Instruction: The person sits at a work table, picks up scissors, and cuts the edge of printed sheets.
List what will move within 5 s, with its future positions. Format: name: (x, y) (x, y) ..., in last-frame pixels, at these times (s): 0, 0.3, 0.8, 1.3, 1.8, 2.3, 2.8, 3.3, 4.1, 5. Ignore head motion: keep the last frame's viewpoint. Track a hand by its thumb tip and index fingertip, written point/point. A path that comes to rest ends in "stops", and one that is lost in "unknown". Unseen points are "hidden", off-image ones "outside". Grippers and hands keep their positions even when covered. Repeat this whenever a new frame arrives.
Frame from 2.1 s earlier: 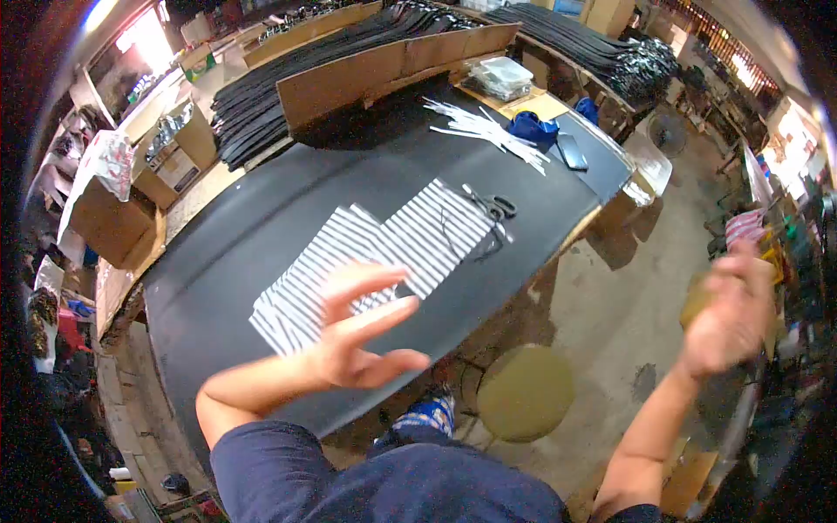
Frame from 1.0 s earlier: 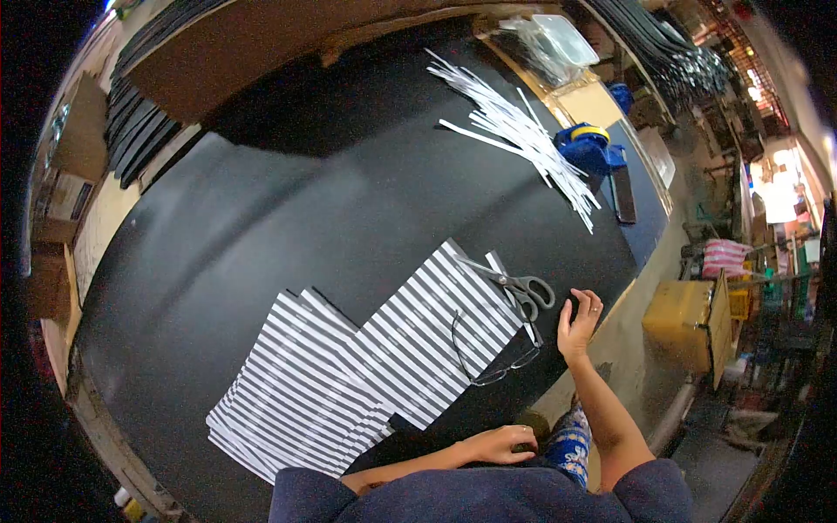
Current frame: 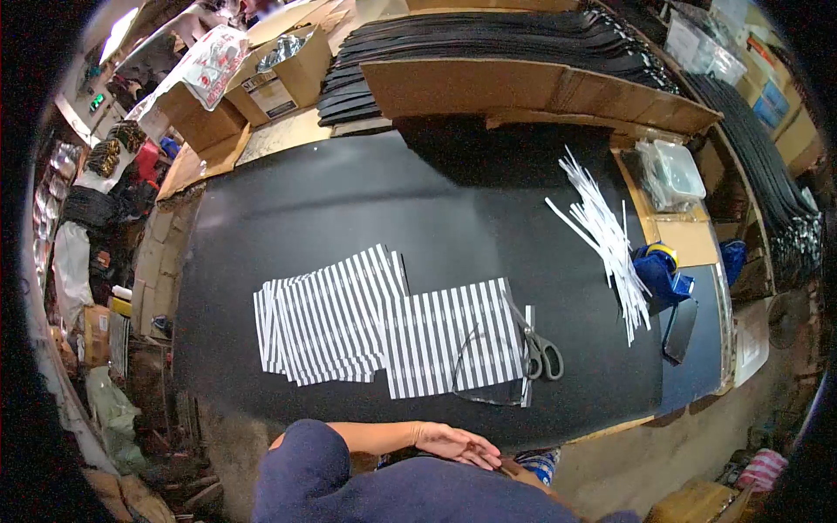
black-framed eyeglasses: (492, 396) (492, 396) (492, 396) (492, 396) (486, 398) outside outside hidden hidden hidden
left hand: (469, 439)/(499, 454) (470, 438)/(502, 450) (465, 457)/(500, 458) (455, 413)/(454, 402) (459, 374)/(449, 372) outside outside unknown
right hand: (517, 456)/(514, 451) (494, 410)/(490, 408) (494, 449)/(489, 449) (498, 478)/(501, 469) (520, 389)/(531, 388) outside outside unknown

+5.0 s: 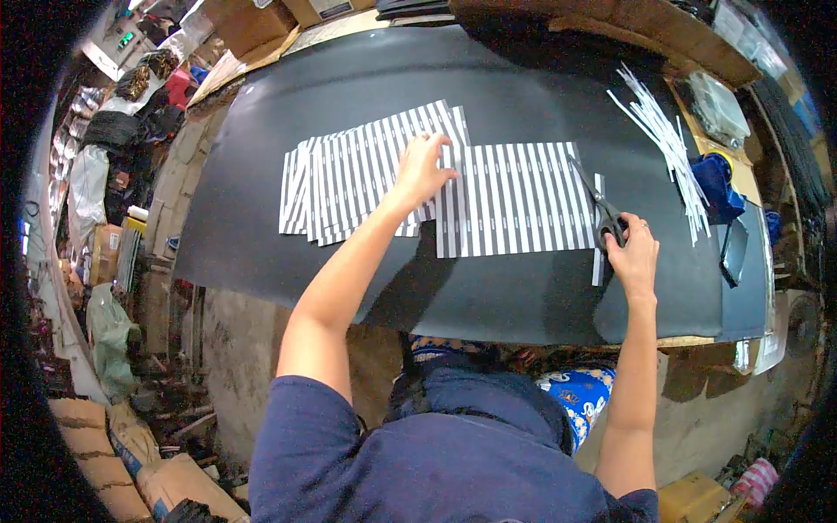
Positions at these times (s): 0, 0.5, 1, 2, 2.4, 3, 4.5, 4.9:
large dark-handled scissors: (603, 209) (603, 209) (603, 209) (603, 209) (599, 204) (647, 239) (632, 255) (652, 257)
black-and-white striped sheet: (513, 199) (513, 199) (513, 199) (513, 199) (513, 199) (513, 199) (546, 217) (551, 211)
left hand: (458, 176)/(450, 146) (497, 352)/(522, 361) (529, 371)/(544, 370) (393, 362)/(389, 353) (404, 358)/(402, 356) (394, 353)/(399, 350) (479, 201)/(482, 171) (488, 184)/(485, 176)
right hand: (611, 237)/(624, 216) (613, 238)/(625, 221) (611, 235)/(623, 218) (608, 232)/(621, 223) (611, 230)/(622, 225) (638, 262)/(637, 257) (619, 273)/(624, 261) (629, 273)/(637, 259)

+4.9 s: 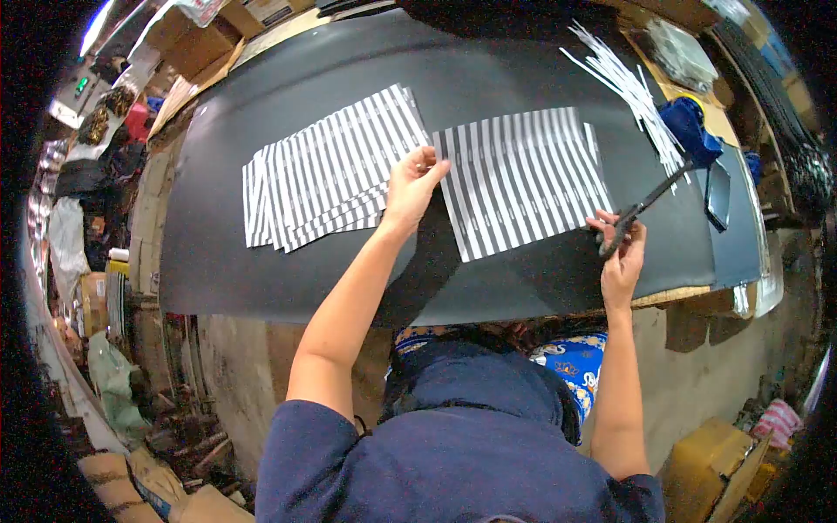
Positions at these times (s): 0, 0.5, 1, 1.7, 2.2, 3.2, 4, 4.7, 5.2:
large dark-handled scissors: (633, 213) (605, 220) (603, 227) (605, 297) (595, 286) (595, 264) stops
black-and-white striped sheet: (519, 180) (521, 197) (512, 174) (491, 133) (486, 134) (501, 145) stops
left hand: (445, 162)/(442, 154) (481, 196)/(477, 183) (454, 165)/(453, 166) (420, 139)/(425, 142) (410, 135)/(414, 138) (423, 142)/(426, 147) stops
right hand: (610, 233)/(617, 217) (595, 236)/(598, 218) (598, 261)/(608, 244) (584, 335)/(580, 323) (578, 323)/(576, 323) (583, 299)/(578, 301) stops

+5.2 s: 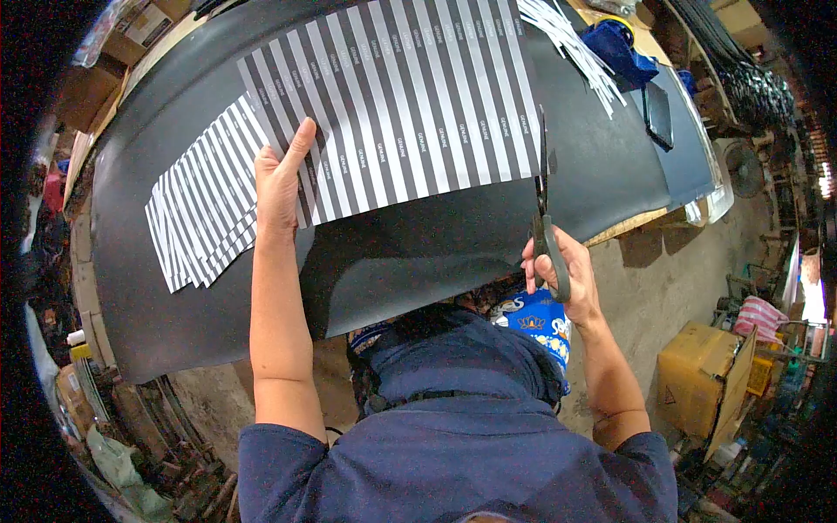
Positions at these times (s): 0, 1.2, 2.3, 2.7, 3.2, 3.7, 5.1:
large dark-handled scissors: (543, 212) (538, 206) (536, 196) (556, 176) (556, 172) (552, 169) (543, 167)
black-and-white striped sheet: (400, 102) (393, 101) (399, 108) (421, 117) stops
left hand: (307, 122)/(315, 128) (304, 122)/(313, 123) (313, 124)/(318, 128) (336, 130)/(342, 132) stops
right hand: (533, 257)/(531, 256) (527, 251)/(530, 253) (535, 238)/(530, 248) (541, 221)/(535, 227) (538, 217)/(539, 229) (534, 218)/(536, 227) (530, 214)/(532, 225)

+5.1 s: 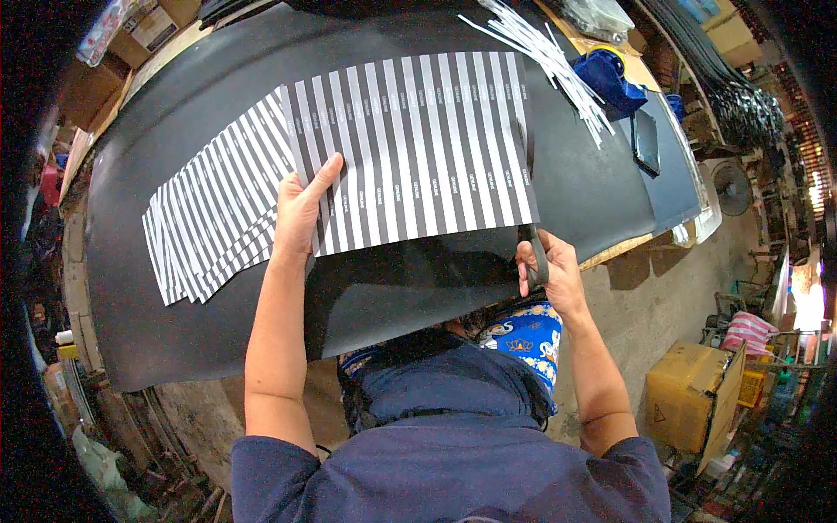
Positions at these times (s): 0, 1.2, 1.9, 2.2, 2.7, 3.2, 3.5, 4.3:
large dark-handled scissors: (532, 199) (548, 174) (547, 169) (547, 167) (544, 168) (545, 169) (543, 169) (549, 157)
black-and-white striped sheet: (415, 149) (436, 164) (433, 162) (434, 162) (432, 162) (431, 163) (431, 163) (440, 169)
left hand: (336, 160)/(342, 162) (356, 168)/(358, 172) (353, 168)/(356, 171) (353, 166)/(357, 169) (353, 168)/(357, 172) (353, 167)/(357, 170) (352, 166)/(356, 169) (362, 171)/(365, 174)
right hand: (519, 244)/(521, 254) (544, 218)/(525, 219) (543, 217)/(524, 218) (542, 218)/(524, 215) (543, 217)/(523, 217) (541, 214)/(523, 217) (538, 214)/(523, 220) (543, 195)/(526, 197)

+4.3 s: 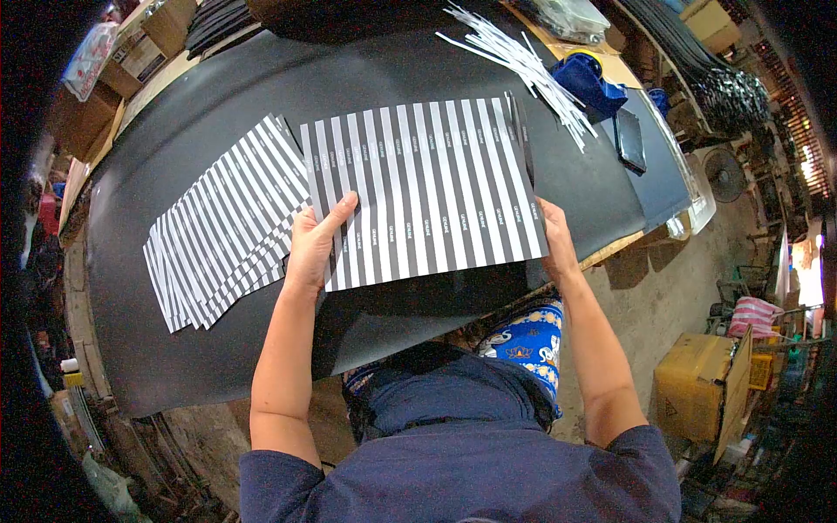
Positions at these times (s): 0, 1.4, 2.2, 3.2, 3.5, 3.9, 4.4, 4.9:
large dark-handled scissors: (530, 167) (521, 156) (516, 152) (536, 246) (518, 262) (516, 250) stops
black-and-white striped sheet: (424, 188) (421, 188) (417, 187) (368, 148) (380, 157) stops
left hand: (349, 196)/(353, 198) (348, 195)/(353, 199) (348, 195)/(352, 200) (305, 177)/(312, 179) (314, 182)/(319, 181) (318, 183)/(323, 181) stops
right hand: (526, 205)/(511, 209) (521, 201)/(509, 205) (518, 199)/(507, 205) (540, 275)/(523, 285) (518, 298)/(511, 303) (514, 288)/(512, 295) stops

